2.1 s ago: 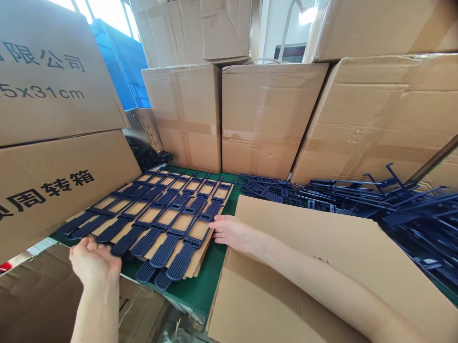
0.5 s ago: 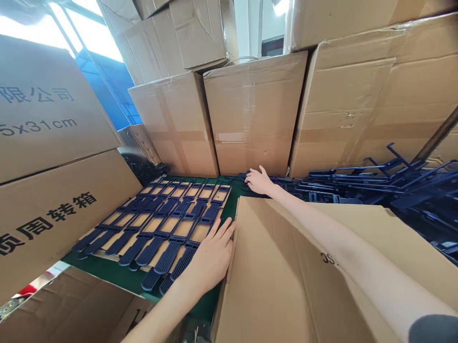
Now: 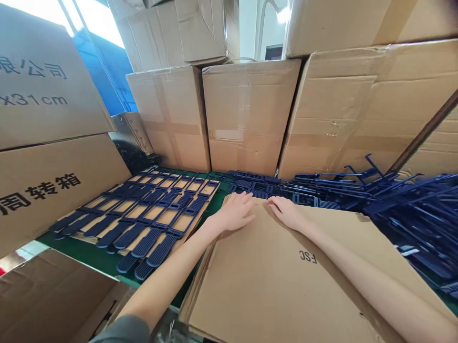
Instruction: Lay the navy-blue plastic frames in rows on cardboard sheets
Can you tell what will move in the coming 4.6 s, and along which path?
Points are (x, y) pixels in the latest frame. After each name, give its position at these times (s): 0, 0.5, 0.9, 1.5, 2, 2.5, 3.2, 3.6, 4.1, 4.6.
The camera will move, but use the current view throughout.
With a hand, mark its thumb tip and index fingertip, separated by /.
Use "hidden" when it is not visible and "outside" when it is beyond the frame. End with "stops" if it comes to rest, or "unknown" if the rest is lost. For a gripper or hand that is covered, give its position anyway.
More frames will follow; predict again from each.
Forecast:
left hand: (253, 217)/(257, 206) (251, 206)/(253, 199) (251, 206)/(253, 199) (251, 205)/(253, 198) (251, 205)/(254, 198) (244, 201)/(243, 194) (246, 205)/(244, 198) (245, 206)/(245, 197) (236, 195)/(234, 192) (237, 196)/(236, 192)
right hand: (273, 203)/(268, 205) (271, 202)/(267, 204) (272, 202)/(267, 203) (272, 202)/(267, 203) (272, 201)/(267, 202) (270, 198)/(266, 200) (254, 194)/(256, 193) (255, 195)/(258, 194) (264, 185)/(266, 183) (273, 172)/(276, 168)

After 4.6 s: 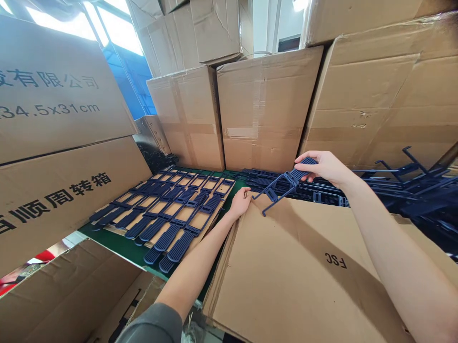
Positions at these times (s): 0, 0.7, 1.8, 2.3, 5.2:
navy-blue plastic frame: (285, 184) (274, 198) (264, 203) (261, 221) (250, 215)
right hand: (293, 168)/(296, 163) (284, 185)/(283, 188) (269, 214)/(261, 208) (265, 202)/(267, 203) (325, 164)/(329, 171)

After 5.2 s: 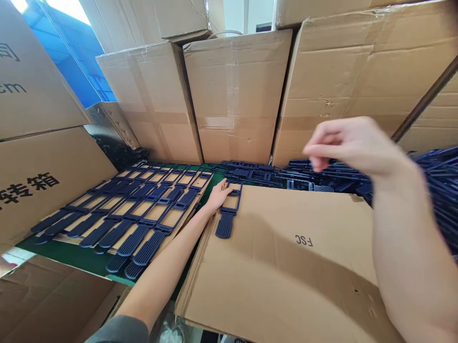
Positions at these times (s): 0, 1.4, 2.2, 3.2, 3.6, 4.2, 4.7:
navy-blue plastic frame: hidden (269, 166) (255, 221) (218, 293) (216, 298) (215, 279) (210, 276)
right hand: (292, 154)/(296, 161) (282, 142)/(281, 149) (260, 189)/(258, 187) (224, 259)/(223, 250) (224, 264)/(223, 255) (222, 249)/(220, 238) (219, 250)/(218, 236)

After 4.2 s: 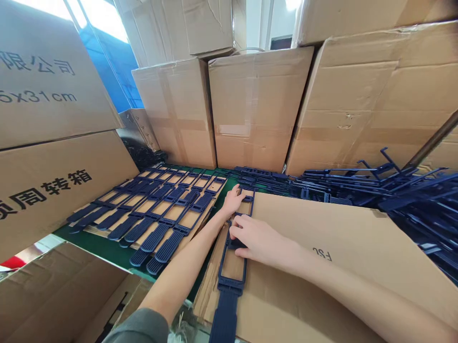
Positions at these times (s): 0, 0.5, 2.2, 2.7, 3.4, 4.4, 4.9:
navy-blue plastic frame: (230, 281) (226, 278) (224, 270) stops
navy-blue plastic frame: hidden hidden hidden hidden (311, 187) (309, 206) (289, 219)
left hand: (245, 194)/(240, 184) (242, 195)/(239, 184) (261, 203)/(260, 191) (262, 210)/(259, 198) (261, 210)/(258, 197) (262, 209)/(258, 195) (262, 209)/(257, 190)
right hand: (238, 252)/(236, 241) (235, 253)/(235, 239) (267, 191)/(260, 190) (320, 188)/(315, 185) (319, 191)/(316, 190) (295, 192)/(297, 192) (286, 204)/(282, 194)

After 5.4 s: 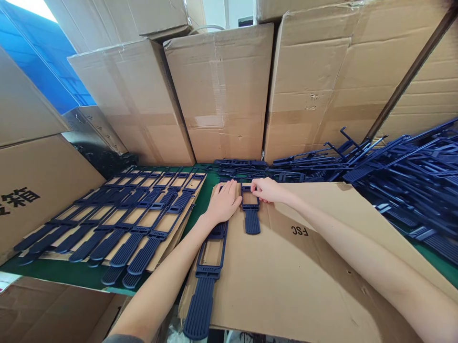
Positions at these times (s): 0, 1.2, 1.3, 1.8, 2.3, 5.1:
navy-blue plastic frame: hidden hidden hidden (289, 172) (292, 138) (303, 246)
right hand: (255, 193)/(253, 193) (248, 190)/(248, 191) (256, 179)/(257, 181) (294, 172)/(292, 173) (298, 130)/(295, 130) (288, 217)/(286, 228)

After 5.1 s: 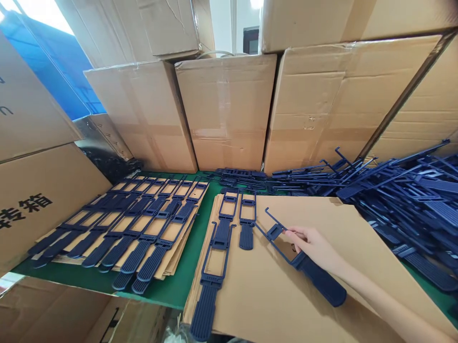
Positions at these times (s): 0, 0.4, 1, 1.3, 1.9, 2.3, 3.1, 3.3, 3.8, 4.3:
navy-blue plastic frame: (297, 258) (295, 242) (286, 240) (275, 256) (252, 278) (248, 282) (246, 280) (245, 279) stops
right hand: (285, 230)/(283, 240) (286, 221)/(281, 224) (278, 216)/(276, 219) (265, 230)/(264, 225) (260, 260)/(255, 250) (258, 267)/(253, 266) (254, 281)/(249, 272) (255, 279)/(247, 267) (267, 242)/(260, 239) (261, 236)/(258, 230)

